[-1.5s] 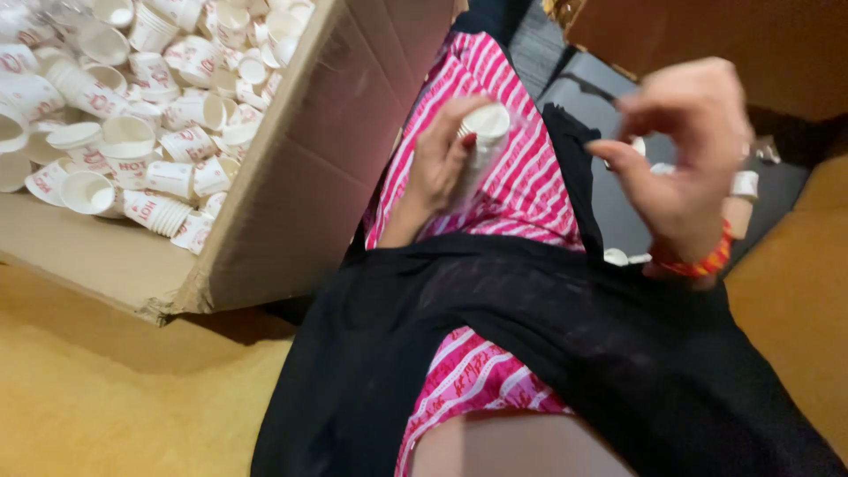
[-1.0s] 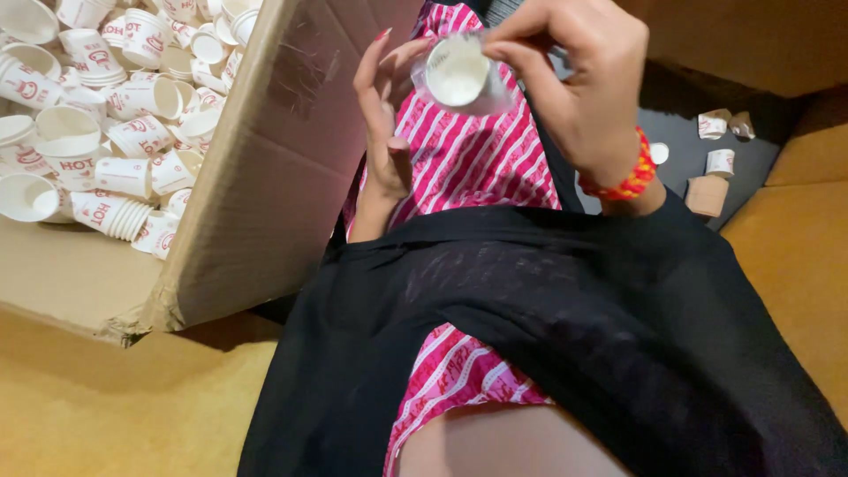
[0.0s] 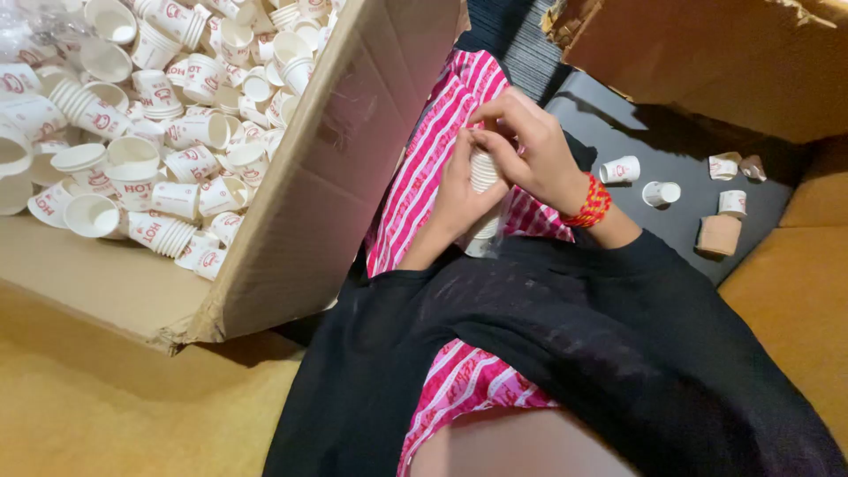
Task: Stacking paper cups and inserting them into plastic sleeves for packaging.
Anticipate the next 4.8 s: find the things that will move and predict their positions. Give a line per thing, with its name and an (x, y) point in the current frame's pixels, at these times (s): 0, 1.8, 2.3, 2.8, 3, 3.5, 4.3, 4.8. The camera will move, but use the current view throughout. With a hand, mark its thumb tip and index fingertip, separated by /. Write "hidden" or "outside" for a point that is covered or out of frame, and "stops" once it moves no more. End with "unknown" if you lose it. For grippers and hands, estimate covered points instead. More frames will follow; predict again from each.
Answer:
stack of white paper cups: hidden hidden hidden hidden hidden hidden (128, 266) (151, 266)
left hand: (508, 178)/(482, 134) (124, 299)/(113, 294) (177, 271)/(137, 251) (207, 267)/(169, 229) (202, 264)/(160, 233) (206, 270)/(170, 241) (151, 275)/(76, 251) (171, 267)/(115, 249)

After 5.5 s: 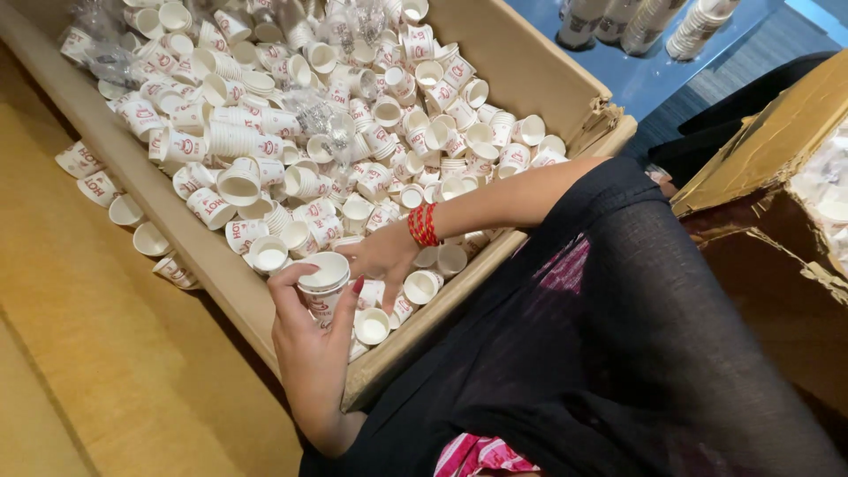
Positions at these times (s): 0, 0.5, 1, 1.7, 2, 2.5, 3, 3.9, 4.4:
stack of white paper cups: (325, 290) (330, 295) (313, 298) (316, 312) (319, 303) (265, 314) (319, 303) (331, 288) (325, 296)
white paper cup with red print: hidden hidden (315, 256) (313, 293) hidden hidden hidden hidden hidden
white paper cup with red print: hidden hidden (344, 240) (347, 271) (320, 282) hidden hidden hidden hidden
short stack of paper cups: hidden hidden hidden hidden hidden hidden (309, 219) (328, 208) (336, 204)
left hand: (354, 284)/(311, 262) (354, 289)/(312, 253) (333, 290)/(265, 246) (335, 299)/(296, 269) (342, 295)/(280, 264) (299, 293)/(255, 302) (344, 288)/(301, 274) (358, 283)/(320, 252) (360, 288)/(299, 243)
right hand: (391, 312)/(338, 288) (365, 245)/(341, 239) (366, 266)/(326, 262) (366, 294)/(325, 296) (325, 259)/(282, 258) (332, 240)/(288, 226) (393, 240)/(380, 238) (320, 232)/(320, 232) (336, 207)/(324, 211)

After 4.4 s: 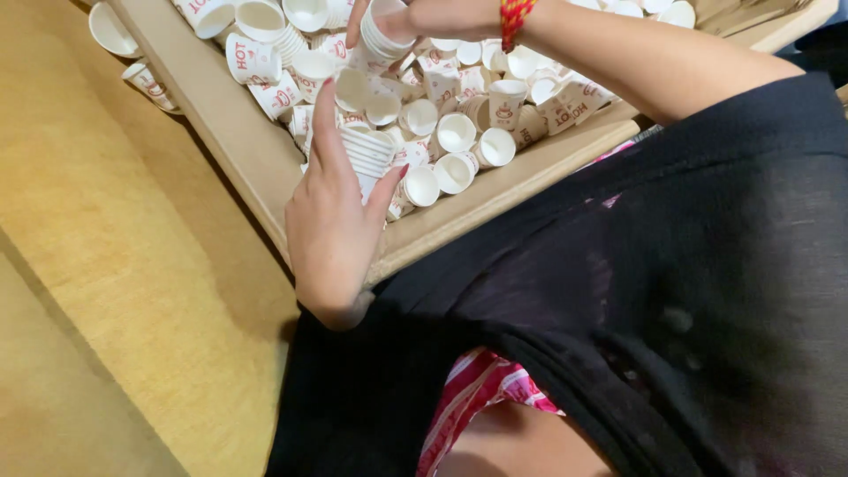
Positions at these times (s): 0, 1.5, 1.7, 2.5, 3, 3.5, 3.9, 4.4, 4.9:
stack of white paper cups: (360, 164) (335, 155) (328, 159) (452, 193) (528, 107) (354, 199) (315, 168) (344, 150) (350, 140)
short stack of paper cups: (386, 32) (331, 129) hidden hidden hidden hidden hidden hidden hidden
left hand: (406, 164)/(334, 81) (381, 150)/(256, 91) (341, 185)/(226, 119) (588, 226)/(561, 166) (636, 280)/(589, 157) (379, 210)/(285, 127) (370, 182)/(253, 141) (391, 163)/(303, 108) (401, 152)/(310, 86)
right hand: (379, 39)/(361, 43) (349, 128)/(295, 126) (370, 192)/(298, 189) (405, 253)/(419, 173) (455, 78)/(517, 12) (380, 204)/(315, 198) (321, 50)/(258, 18) (391, 158)/(358, 124) (359, 113)/(336, 67)

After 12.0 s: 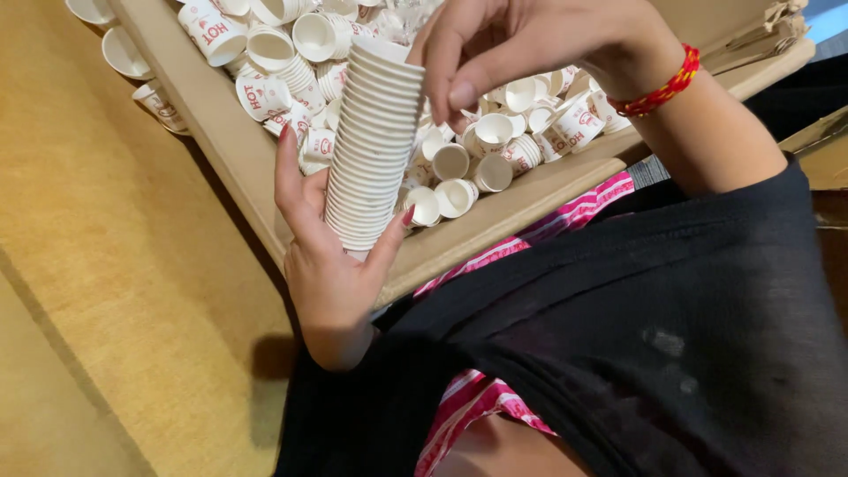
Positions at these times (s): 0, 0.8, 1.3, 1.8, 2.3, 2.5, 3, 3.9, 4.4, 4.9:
stack of white paper cups: (371, 148) (318, 148) (623, 279) (674, 261) (644, 252) (648, 255) (626, 238) (630, 238) stops
clear plastic sleeve: hidden hidden outside (666, 219) (684, 201) (739, 240) (671, 215) (656, 210) (662, 232) (654, 238)
left hand: (403, 211)/(280, 142) (394, 219)/(235, 168) (602, 347)/(566, 235) (687, 274)/(686, 236) (655, 253)/(662, 237) (656, 261)/(667, 243) (597, 224)/(622, 211) (618, 214)/(613, 218) (628, 222)/(620, 222) (616, 225)/(612, 223)

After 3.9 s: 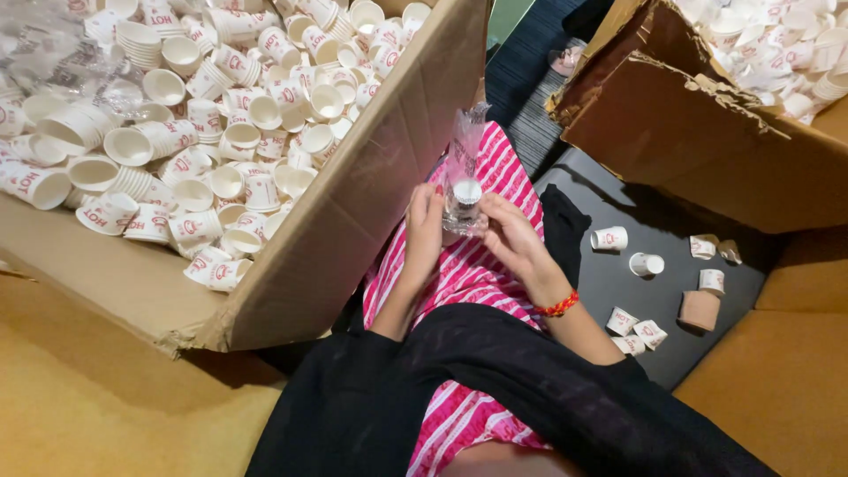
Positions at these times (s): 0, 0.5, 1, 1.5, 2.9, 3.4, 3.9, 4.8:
stack of white paper cups: (462, 205) (470, 208) (474, 209) (481, 212) (454, 242) (524, 233) (496, 239) (441, 239)
clear plastic sleeve: (465, 172) (483, 186) (487, 193) (493, 206) (454, 248) (524, 233) (496, 239) (438, 225)
left hand: (437, 194)/(440, 198) (442, 196)/(439, 200) (446, 202)/(444, 202) (446, 212)/(443, 212) (446, 205)/(434, 213) (444, 197)/(450, 206) (442, 218)/(458, 205) (448, 215)/(423, 194)
right hand: (487, 200)/(486, 203) (483, 209)/(472, 202) (480, 220)/(469, 210) (475, 223)/(466, 219) (476, 201)/(473, 207) (460, 231)/(461, 211) (546, 181)/(537, 175) (554, 201)/(580, 192)

